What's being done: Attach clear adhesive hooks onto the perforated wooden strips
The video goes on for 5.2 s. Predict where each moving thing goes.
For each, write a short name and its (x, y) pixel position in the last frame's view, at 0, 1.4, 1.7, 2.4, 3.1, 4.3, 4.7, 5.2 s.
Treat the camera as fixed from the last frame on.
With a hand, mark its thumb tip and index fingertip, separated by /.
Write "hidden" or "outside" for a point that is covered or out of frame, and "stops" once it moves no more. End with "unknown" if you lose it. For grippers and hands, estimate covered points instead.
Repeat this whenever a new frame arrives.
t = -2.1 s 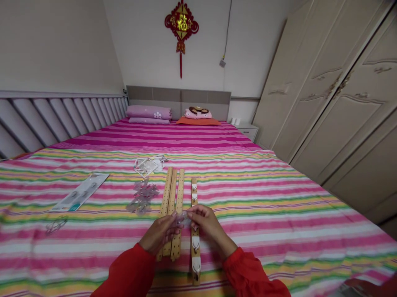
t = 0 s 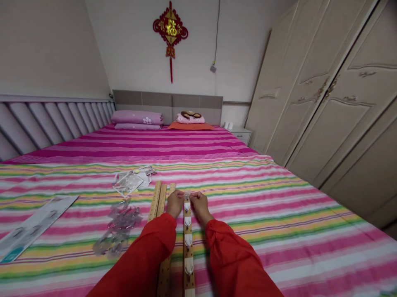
wooden strip with white hooks: (188, 240) (188, 240) (188, 240) (188, 240) (189, 250) (246, 226) (264, 231) (264, 235)
clear adhesive hook: (187, 197) (187, 199) (186, 197) (186, 197) (187, 198) (229, 179) (246, 188) (242, 189)
left hand: (184, 197)/(185, 195) (188, 200)/(191, 200) (185, 197)/(185, 196) (131, 265)/(134, 258) (132, 261)/(135, 257) (133, 261)/(133, 255) (133, 263)/(133, 257) (131, 264)/(134, 260)
right hand: (190, 196)/(189, 196) (188, 199)/(184, 196) (193, 198)/(191, 193) outside outside outside outside/(289, 286) outside

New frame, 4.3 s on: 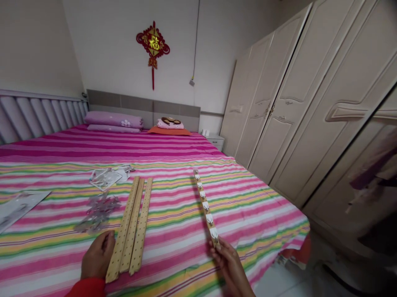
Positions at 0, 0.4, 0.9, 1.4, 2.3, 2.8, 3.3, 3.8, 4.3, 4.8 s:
wooden strip with white hooks: (204, 202) (216, 204) stops
perforated wooden strip: (143, 219) (143, 219) (143, 219) (142, 221) (162, 225) stops
clear adhesive hook: (195, 171) (208, 177) stops
clear adhesive hook: hidden hidden hidden hidden hidden hidden (94, 231) (103, 234) (107, 239) (112, 237)
left hand: (113, 235)/(113, 234) (113, 236)/(113, 234) (112, 236)/(114, 235) (111, 236)/(114, 235) (111, 237)/(113, 237) (102, 225)/(99, 224) (91, 231)/(89, 231) (99, 240)/(99, 235) (105, 247)/(104, 242) (108, 245)/(106, 242)
right hand: (216, 245)/(215, 237) (228, 236)/(225, 232) (216, 247)/(215, 249) (133, 264)/(132, 274) (162, 265)/(160, 280) (171, 245)/(171, 256) (160, 249)/(160, 260) (137, 250)/(139, 257) (125, 241)/(116, 234) (123, 235)/(113, 237)

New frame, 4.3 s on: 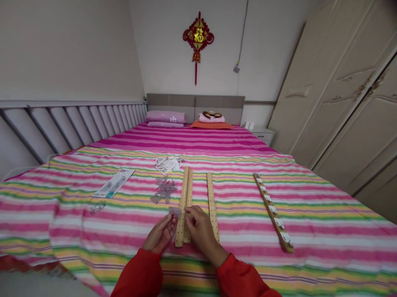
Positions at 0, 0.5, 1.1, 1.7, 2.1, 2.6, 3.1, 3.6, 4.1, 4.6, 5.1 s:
clear adhesive hook: (175, 212) (178, 212) (187, 201) (210, 215) (216, 225) (216, 244) stops
left hand: (172, 217)/(172, 214) (174, 217)/(173, 214) (169, 210)/(166, 208) (173, 211)/(174, 205) (214, 225)/(210, 226) (216, 242)/(211, 243) (214, 243)/(211, 244) (214, 242)/(210, 245) (215, 235)/(211, 241) (217, 229)/(212, 243) (214, 228)/(216, 246)
right hand: (188, 218)/(182, 210) (186, 212)/(179, 212) (191, 203)/(190, 206) (212, 222)/(212, 224) (221, 229)/(220, 237) (222, 242)/(225, 253) (222, 240)/(226, 251) (220, 240)/(225, 252) (221, 241)/(224, 256) (219, 244)/(219, 256) (220, 245)/(220, 258)

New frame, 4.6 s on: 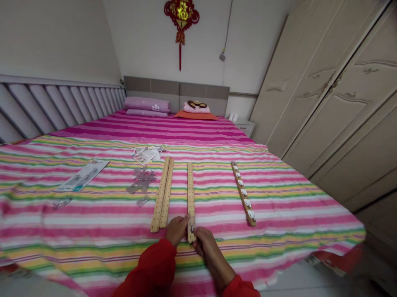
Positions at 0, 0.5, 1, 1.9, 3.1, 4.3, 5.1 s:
clear adhesive hook: (142, 200) (142, 200) (140, 202) (181, 211) (191, 210) (195, 213) (192, 208)
left hand: (192, 213)/(187, 227) (190, 212)/(191, 228) (143, 200)/(139, 197) (175, 211)/(180, 210) (193, 212)/(192, 208) (191, 215)/(195, 215) (187, 210)/(189, 212)
right hand: (194, 227)/(193, 236) (194, 227)/(194, 238) (198, 218)/(200, 228) (192, 207)/(189, 219) (195, 208)/(190, 205) (199, 207)/(194, 203) (200, 206)/(199, 210)

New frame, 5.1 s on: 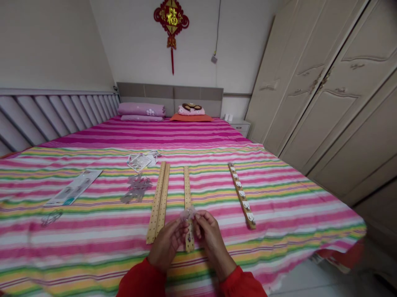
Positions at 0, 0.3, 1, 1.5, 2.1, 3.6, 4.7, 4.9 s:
left hand: (183, 218)/(185, 220) (184, 217)/(186, 212) (187, 206)/(185, 207) (187, 205)/(186, 207) (186, 206)/(185, 208) (186, 205)/(183, 207) (139, 201)/(137, 202) (137, 200)/(136, 200)
right hand: (197, 213)/(196, 217) (195, 217)/(192, 217) (193, 213)/(195, 219) (192, 212)/(195, 217) (192, 212)/(196, 217) (191, 216)/(187, 206) (196, 213)/(194, 211) (196, 213)/(194, 211)

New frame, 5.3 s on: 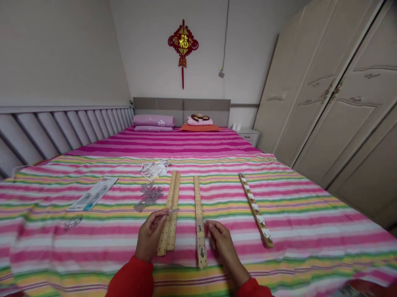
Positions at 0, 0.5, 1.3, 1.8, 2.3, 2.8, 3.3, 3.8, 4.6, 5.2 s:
clear adhesive hook: (172, 212) (196, 219) (197, 220) (203, 221) (200, 222) (199, 222) (200, 211) stops
left hand: (165, 217)/(165, 215) (189, 232)/(189, 226) (193, 227)/(194, 223) (197, 228)/(195, 226) (201, 227)/(198, 220) (195, 220)/(197, 215) (202, 209)/(200, 207) (199, 206)/(196, 203) stops
right hand: (209, 222)/(206, 225) (207, 219)/(203, 214) (205, 223)/(202, 217) (207, 217)/(205, 222) (202, 225)/(198, 221) (208, 225)/(202, 221) (205, 212)/(206, 214) (203, 209)/(204, 210) stops

